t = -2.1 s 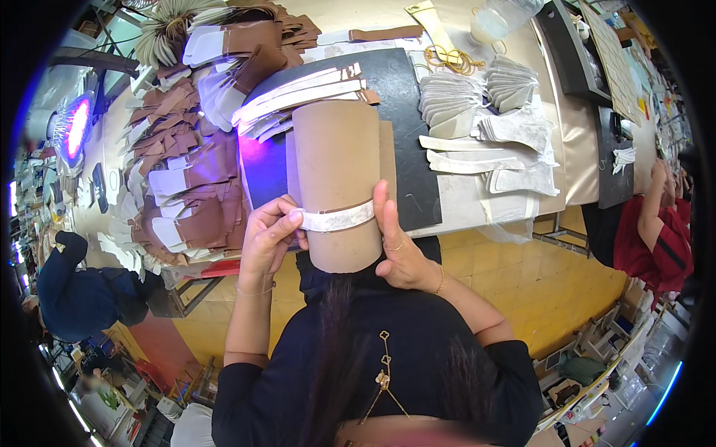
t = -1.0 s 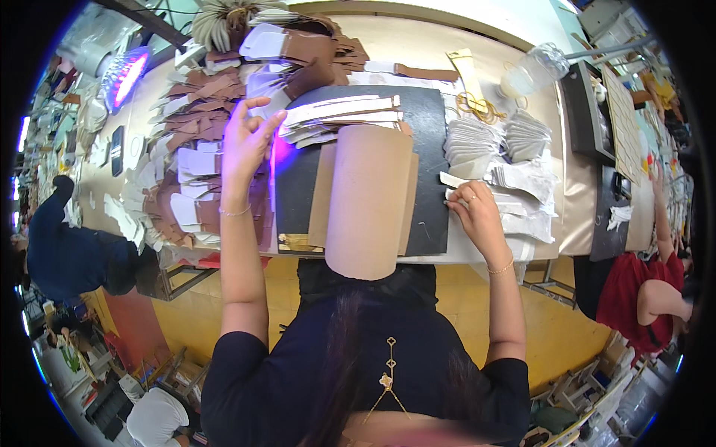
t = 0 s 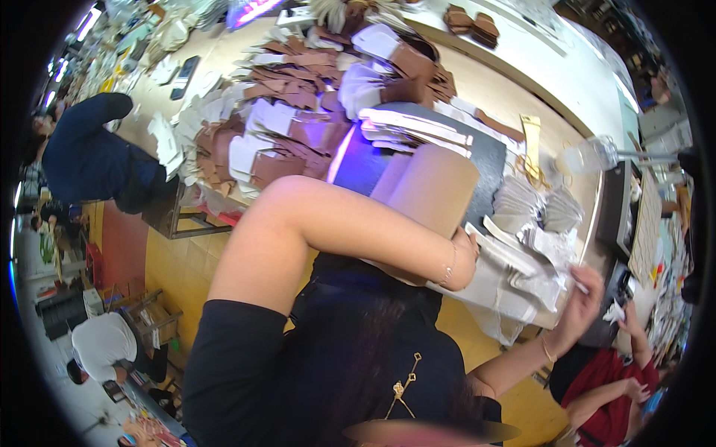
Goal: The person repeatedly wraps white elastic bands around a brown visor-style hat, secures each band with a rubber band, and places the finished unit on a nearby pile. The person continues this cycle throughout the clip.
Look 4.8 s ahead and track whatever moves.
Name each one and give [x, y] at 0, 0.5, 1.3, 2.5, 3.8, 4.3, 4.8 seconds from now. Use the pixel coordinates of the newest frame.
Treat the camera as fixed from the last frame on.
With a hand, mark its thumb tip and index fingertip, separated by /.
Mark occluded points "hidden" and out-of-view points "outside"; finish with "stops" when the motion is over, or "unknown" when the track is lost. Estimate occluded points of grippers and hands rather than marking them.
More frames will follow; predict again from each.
white lining strip: [539, 263] [556, 251] [532, 235] [470, 238] [413, 241] [411, 245] [406, 249]
brown strap with white tab: hidden hidden [316, 57] [431, 247] [421, 236] [422, 257] [416, 239]
left hand: [440, 276]/[464, 260] [413, 133]/[409, 119] [296, 61]/[289, 60] [403, 212]/[398, 224] [399, 226]/[397, 234] [394, 222]/[388, 233] [367, 213]/[365, 220]
right hand: [573, 285]/[575, 278] [562, 259]/[573, 239] [541, 242]/[543, 229] [489, 242]/[488, 241] [425, 241]/[430, 247] [431, 251]/[438, 253] [439, 262]/[448, 256]

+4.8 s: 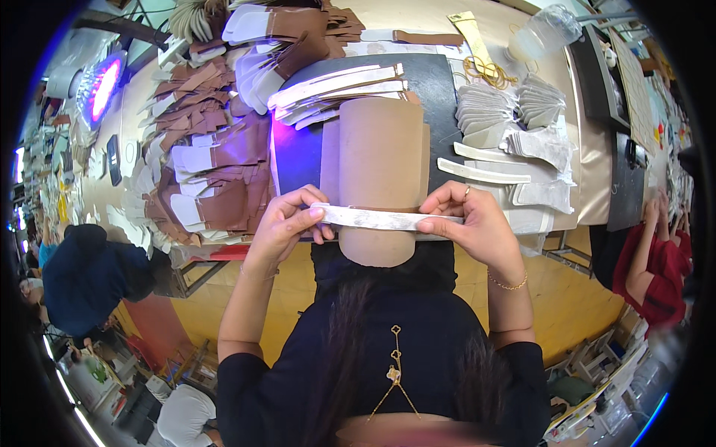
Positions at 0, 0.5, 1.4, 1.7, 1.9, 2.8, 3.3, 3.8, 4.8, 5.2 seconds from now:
white lining strip: [380, 220] [368, 224] [378, 210] [412, 200] [371, 208] [344, 80] [337, 82] stops
brown strap with white tab: [383, 209] [377, 213] [383, 202] [415, 196] [375, 221] [332, 77] hidden hidden hidden hidden
white lining strip: [483, 174] [483, 174] [483, 174] [483, 174] [483, 174] [458, 172] [484, 153] [479, 135] [541, 163] [373, 215]
brown strap with white tab: hidden hidden hidden hidden hidden hidden hidden hidden [413, 213] [391, 222]
left hand: [320, 206]/[323, 213] [323, 206]/[327, 215] [320, 208]/[327, 213] [327, 209]/[331, 214] [331, 208]/[332, 213] [290, 93]/[284, 100] [144, 126]/[145, 131] [153, 117]/[150, 126] [360, 209]/[355, 198] [332, 184]/[355, 204]
right hand: [418, 224]/[427, 212] [411, 216]/[417, 209] [433, 214]/[434, 187] [357, 275]/[341, 227] [397, 263]/[410, 204] [471, 176]/[472, 167] [487, 164]/[501, 166] [483, 158]/[492, 163] [540, 178]/[539, 172] [407, 209]/[416, 207]

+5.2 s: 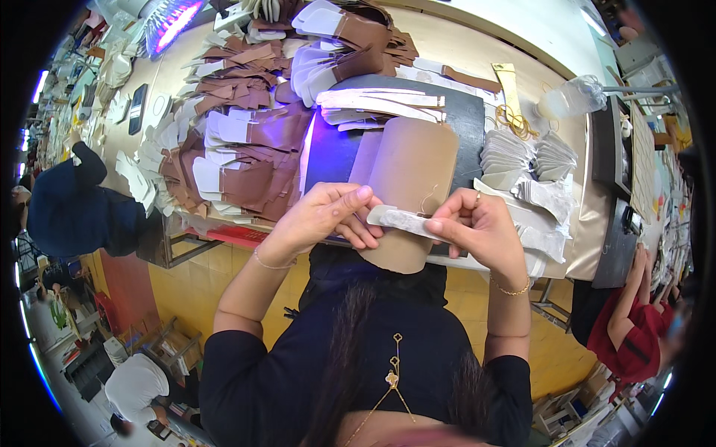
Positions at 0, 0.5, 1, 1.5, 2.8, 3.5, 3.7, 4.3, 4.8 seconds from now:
white lining strip: [403, 221] [389, 213] [403, 215] [414, 215] [445, 220] [434, 228] [436, 219] [434, 215] [444, 214]
brown strap with white tab: [412, 234] [403, 230] [403, 236] [393, 237] [381, 237] [374, 244] [388, 233] [389, 232] [402, 224]
left hand: [369, 186]/[380, 210] [372, 198]/[380, 215] [372, 213]/[372, 218] [365, 212]/[365, 216] [330, 213]/[330, 217] [342, 216]/[342, 218] [347, 213]/[349, 217] [358, 206]/[357, 214] [363, 199]/[361, 198]
right hand: [431, 223]/[438, 224] [415, 219]/[428, 222] [427, 227]/[433, 226] [421, 229]/[433, 223] [437, 223]/[435, 218] [424, 233]/[424, 231] [443, 229]/[455, 207] [420, 274]/[446, 214] [467, 209]/[481, 190]

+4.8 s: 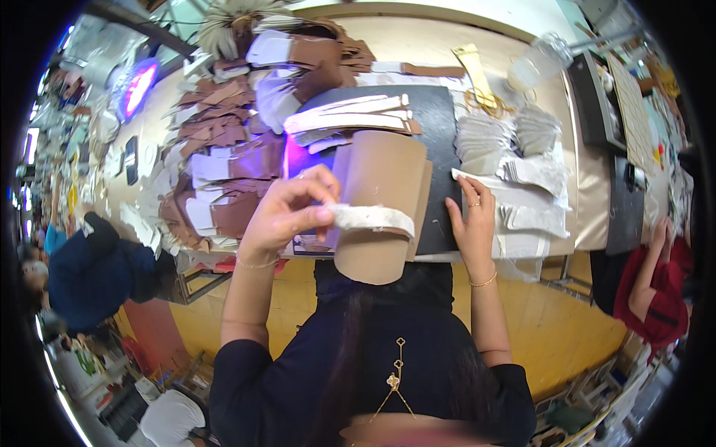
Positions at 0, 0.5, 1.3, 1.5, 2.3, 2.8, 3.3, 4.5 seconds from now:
white lining strip: [375, 218] [325, 106] hidden hidden hidden hidden hidden hidden
brown strap with white tab: [380, 230] [334, 107] [327, 93] stops
white lining strip: [479, 181] [478, 175] [501, 171] [494, 165] [491, 172] [444, 215] [450, 219] [345, 228]
brown strap with white tab: hidden hidden hidden hidden [211, 85] [323, 118] [366, 205] [358, 217]
left hand: [330, 214]/[331, 213] [285, 122]/[285, 124] [195, 111]/[185, 115] [185, 110]/[173, 111] [200, 78]/[198, 81] [288, 117]/[277, 116] [308, 176]/[282, 145] [325, 197]/[354, 222]
right hand: [453, 201]/[463, 179] [477, 168]/[477, 160] [504, 173]/[504, 153] [497, 176]/[494, 156] [490, 179]/[491, 159] [442, 126]/[421, 112] [419, 237]/[429, 235] [367, 221]/[373, 218]

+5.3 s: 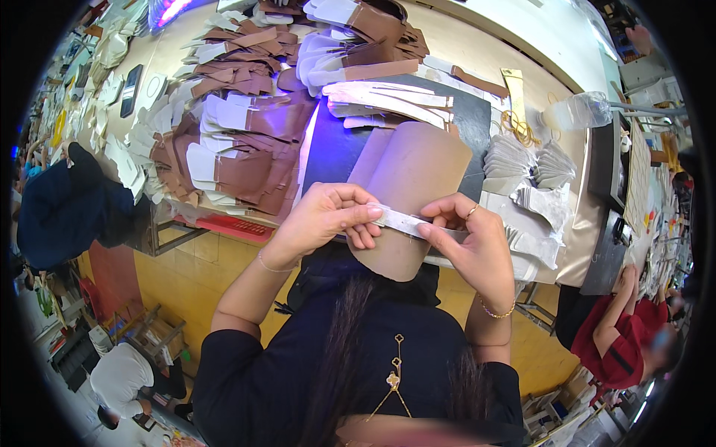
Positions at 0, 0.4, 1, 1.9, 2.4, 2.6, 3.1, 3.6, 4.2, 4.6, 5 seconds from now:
white lining strip: [403, 222] [398, 223] [397, 223] [395, 227] [390, 228] [390, 231] [387, 227] [399, 222] [448, 271] [502, 306] [495, 286]
brown strap with white tab: [408, 216] [401, 236] [402, 234] [403, 219] [391, 221] [390, 224] [382, 238] [399, 232] [395, 226] [527, 154] [470, 91]
left hand: [375, 208]/[379, 213] [371, 208]/[373, 213] [370, 206]/[371, 214] [339, 204]/[343, 208] [343, 209]/[344, 213] [343, 208]/[343, 213] [340, 207]/[340, 211] [331, 203]/[333, 206] [321, 194]/[319, 195] [491, 107]/[487, 98] [445, 57]/[442, 49]
right hand: [423, 228]/[429, 214] [423, 230]/[429, 216] [421, 229]/[428, 214] [439, 233]/[443, 221] [432, 225]/[439, 224] [432, 221]/[433, 220] [431, 214]/[428, 215] [454, 232]/[456, 230] [506, 291]/[519, 291] [539, 329]/[547, 319] [540, 318]/[546, 306]

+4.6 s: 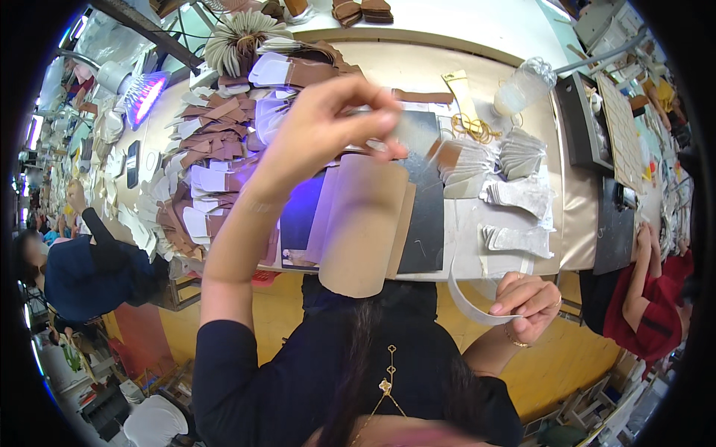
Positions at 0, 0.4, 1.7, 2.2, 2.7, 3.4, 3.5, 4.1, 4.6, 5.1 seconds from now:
white lining strip: [468, 307] [463, 289] [382, 237] [371, 232] [462, 287] [403, 219] [391, 233] [355, 243] stops
brown strap with white tab: [441, 150] [408, 108] stops
brown strap with white tab: hidden hidden hidden [258, 111] [397, 251] [375, 247] [376, 247] [372, 252] [364, 239] [369, 241]
left hand: [384, 121]/[386, 114] [377, 85]/[376, 78] [212, 85]/[202, 90] [246, 117]/[237, 121] [344, 234]/[349, 223] [337, 234]/[345, 234] [336, 232]/[345, 234] [319, 211]/[344, 236] [334, 232]/[345, 239] [328, 234]/[332, 238]
right hand: [515, 323]/[526, 312] [516, 312]/[525, 298] [440, 237]/[444, 225] [396, 245]/[407, 224] [455, 258]/[455, 253] [408, 242]/[401, 233] [402, 247]/[396, 245] [372, 244]/[380, 250] [368, 242]/[377, 251] [378, 252]/[386, 254]

